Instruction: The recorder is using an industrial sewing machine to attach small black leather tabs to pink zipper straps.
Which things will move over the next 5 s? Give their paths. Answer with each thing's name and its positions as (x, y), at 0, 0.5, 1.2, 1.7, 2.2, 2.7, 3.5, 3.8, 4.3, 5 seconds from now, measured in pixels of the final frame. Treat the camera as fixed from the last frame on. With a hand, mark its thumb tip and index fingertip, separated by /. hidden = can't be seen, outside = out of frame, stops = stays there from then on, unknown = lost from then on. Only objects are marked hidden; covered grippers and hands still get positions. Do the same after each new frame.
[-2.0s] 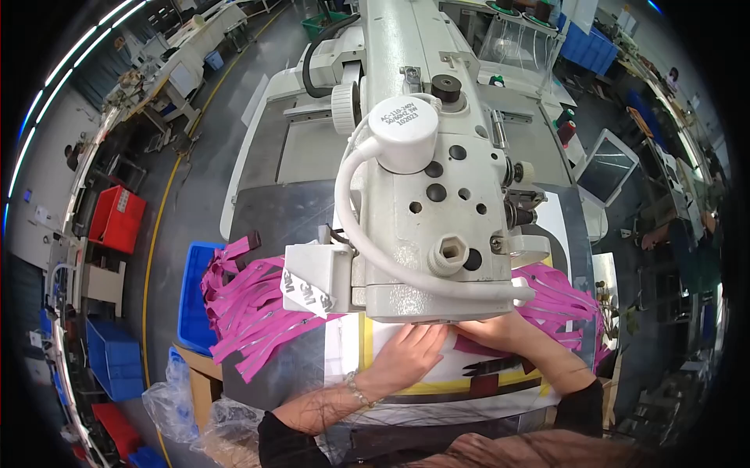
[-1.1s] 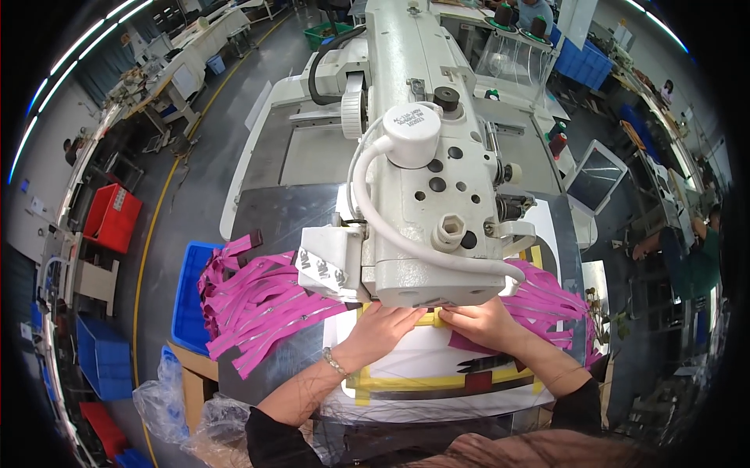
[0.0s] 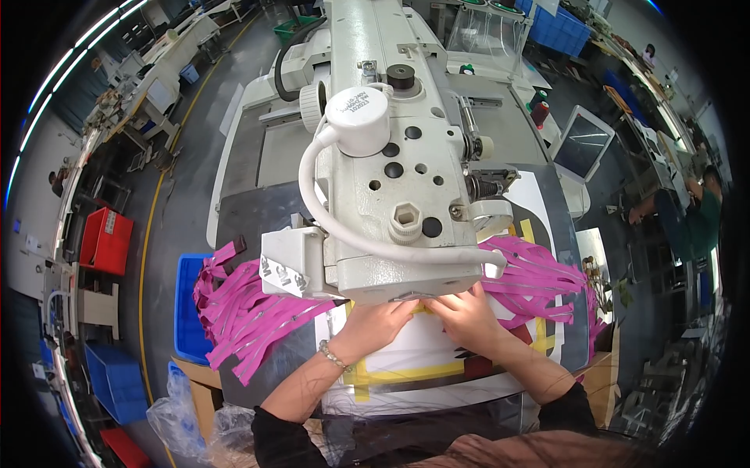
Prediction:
left hand: (408, 317)/(414, 301) (404, 313)/(404, 293) (398, 314)/(401, 298) (397, 314)/(402, 296) (397, 314)/(405, 294) (385, 311)/(387, 286) (398, 297)/(390, 274) (394, 300)/(383, 271) (374, 302)/(361, 278) (378, 290)/(370, 283)
right hand: (441, 317)/(425, 301) (437, 317)/(424, 294) (437, 317)/(427, 298) (435, 316)/(426, 297) (434, 311)/(423, 292) (436, 306)/(424, 299) (445, 292)/(430, 283) (442, 292)/(428, 282) (437, 308)/(436, 304) (437, 308)/(436, 303)

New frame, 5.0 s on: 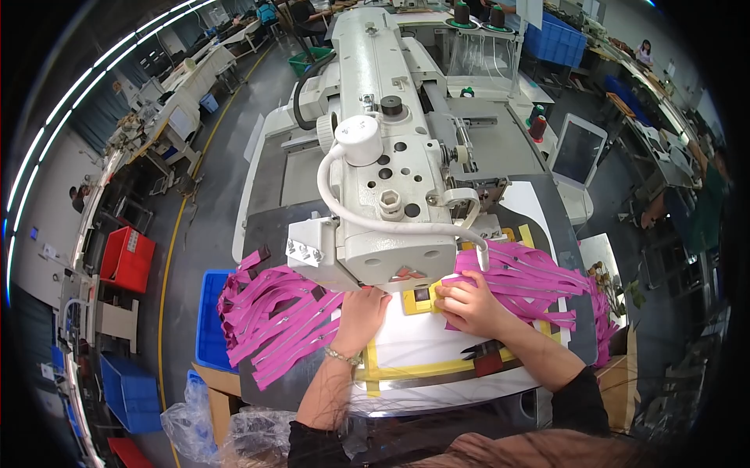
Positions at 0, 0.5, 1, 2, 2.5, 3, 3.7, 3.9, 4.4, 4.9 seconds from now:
pink zipper strap: hidden hidden (451, 291) (439, 294) (450, 302) (458, 300) (471, 295) (462, 323) (455, 315) (445, 373)
small black leather tab: (422, 295) (422, 295) (422, 295) (421, 295) (424, 295) (440, 304) (456, 293) (440, 312) (404, 300) (405, 311)
left hand: (390, 298)/(383, 291) (382, 298)/(380, 291) (383, 301)/(383, 294) (400, 308)/(398, 303) (403, 311)/(396, 313) (403, 312)/(404, 306) (422, 315)/(420, 291) (436, 337)/(434, 309) (413, 315)/(413, 287) (416, 332)/(410, 299)
right hand: (445, 312)/(443, 308) (450, 312)/(442, 305) (441, 271)/(444, 237) (450, 294)/(441, 285) (439, 308)/(434, 293) (455, 323)/(446, 314) (475, 312)/(456, 296) (467, 341)/(445, 327) (490, 298)/(476, 294) (482, 388)/(466, 370)

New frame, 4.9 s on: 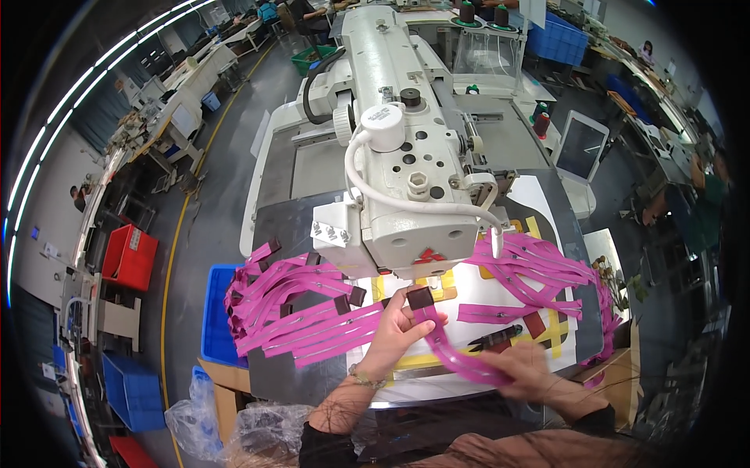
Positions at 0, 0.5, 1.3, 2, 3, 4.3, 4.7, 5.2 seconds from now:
pink zipper strap: (459, 360) (412, 355) (324, 293) hidden hidden hidden hidden hidden
small black leather tab: (420, 298) (407, 296) (353, 286) hidden hidden hidden hidden hidden
black leather tab with red backing: (534, 324) (534, 324) (534, 324) (536, 323) hidden (456, 314) (448, 313) (446, 310)
left hand: (430, 319)/(424, 287) (406, 305)/(411, 279) (323, 318)/(307, 285) (414, 320)/(418, 297) (456, 336)/(460, 308) (449, 331)/(450, 321) (441, 322)/(438, 320) (443, 319)/(436, 321)
right hand: (494, 376)/(480, 357) (444, 448)/(410, 430) (431, 445)/(401, 426) (527, 340)/(544, 320) (488, 342)/(491, 331) (461, 321)/(465, 322) (454, 326)/(452, 318) (451, 322)/(451, 318)

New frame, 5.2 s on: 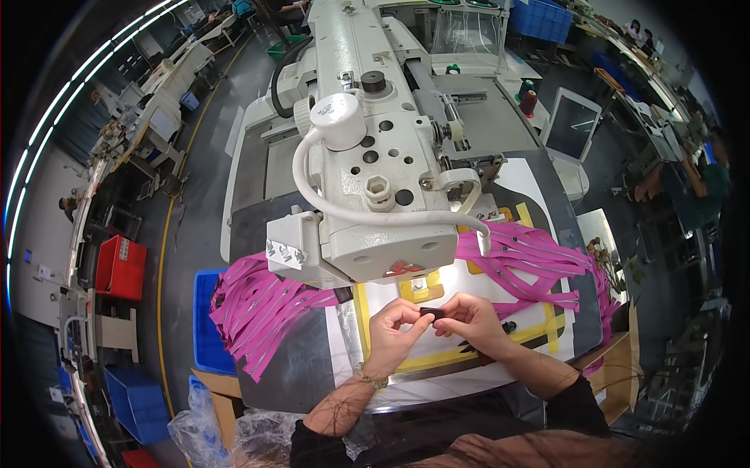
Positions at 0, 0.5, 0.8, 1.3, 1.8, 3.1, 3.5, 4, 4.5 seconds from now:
black leather tab with red backing: (431, 314) (431, 314) (435, 314) (433, 312) (434, 313) (420, 283) stops
left hand: (430, 319)/(423, 322) (430, 319)/(422, 323) (426, 316)/(422, 318) (430, 316)/(432, 324) (431, 318)/(428, 328) (411, 304)/(412, 287) (415, 303)/(415, 286) (406, 308)/(413, 286) (412, 312)/(414, 287)
right hand: (439, 322)/(439, 318) (436, 324)/(440, 318) (439, 320)/(441, 319) (438, 320)/(441, 317) (439, 320)/(441, 318) (421, 270)/(425, 276) (421, 270)/(428, 278) (445, 293)/(430, 285) (442, 298)/(428, 287)

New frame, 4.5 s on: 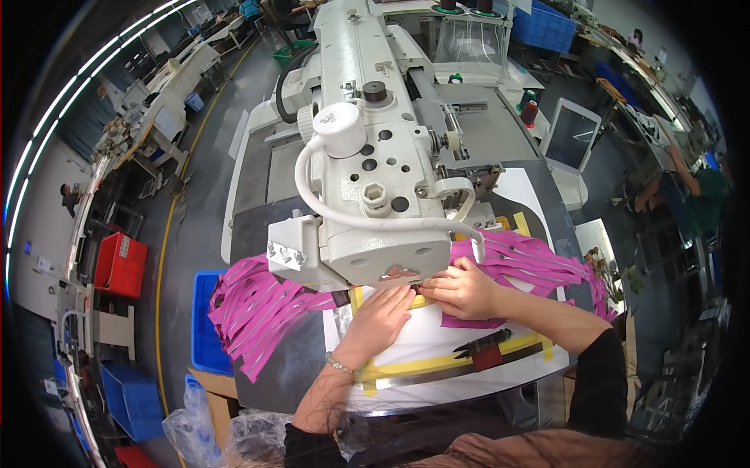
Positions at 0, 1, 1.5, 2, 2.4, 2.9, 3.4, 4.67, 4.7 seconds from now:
pink zipper strap: hidden (510, 251) (447, 281) (443, 284) (443, 285) (448, 284) hidden hidden hidden
left hand: (409, 316)/(411, 292) (406, 316)/(410, 291) (409, 320)/(410, 288) (410, 321)/(414, 289) (406, 320)/(409, 290) (413, 324)/(419, 292) (422, 336)/(431, 304) (427, 338)/(428, 310) (426, 339)/(428, 311)
right hand: (439, 303)/(426, 293) (506, 253)/(510, 245) (462, 291)/(463, 287) (460, 295)/(459, 290) (445, 269)/(447, 263) (464, 282)/(457, 274) (470, 297)/(452, 285) stops

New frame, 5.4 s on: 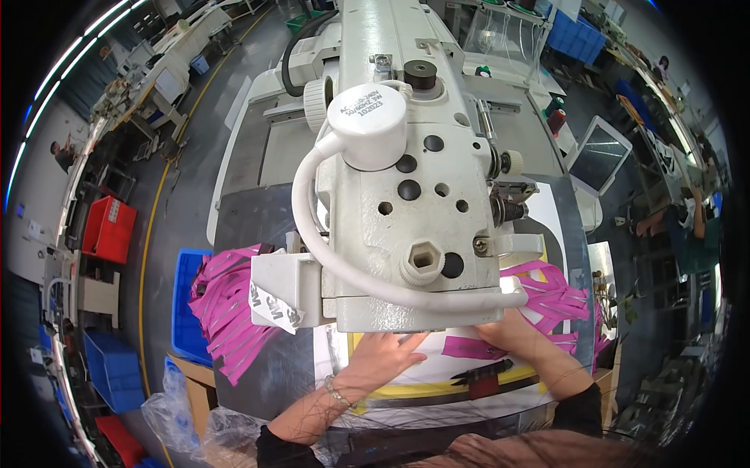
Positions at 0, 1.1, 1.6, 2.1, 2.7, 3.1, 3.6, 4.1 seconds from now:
left hand: (422, 362)/(427, 331) (421, 357)/(430, 326) (422, 352)/(436, 322) (407, 337)/(415, 310) (399, 331)/(417, 310) (405, 326)/(417, 309) (406, 331)/(410, 305) (417, 328)/(418, 301)
right hand: (470, 319)/(455, 305) (471, 320)/(454, 309) (464, 319)/(451, 308) (452, 328)/(444, 316) (452, 325)/(443, 317) (434, 329)/(430, 309) stops

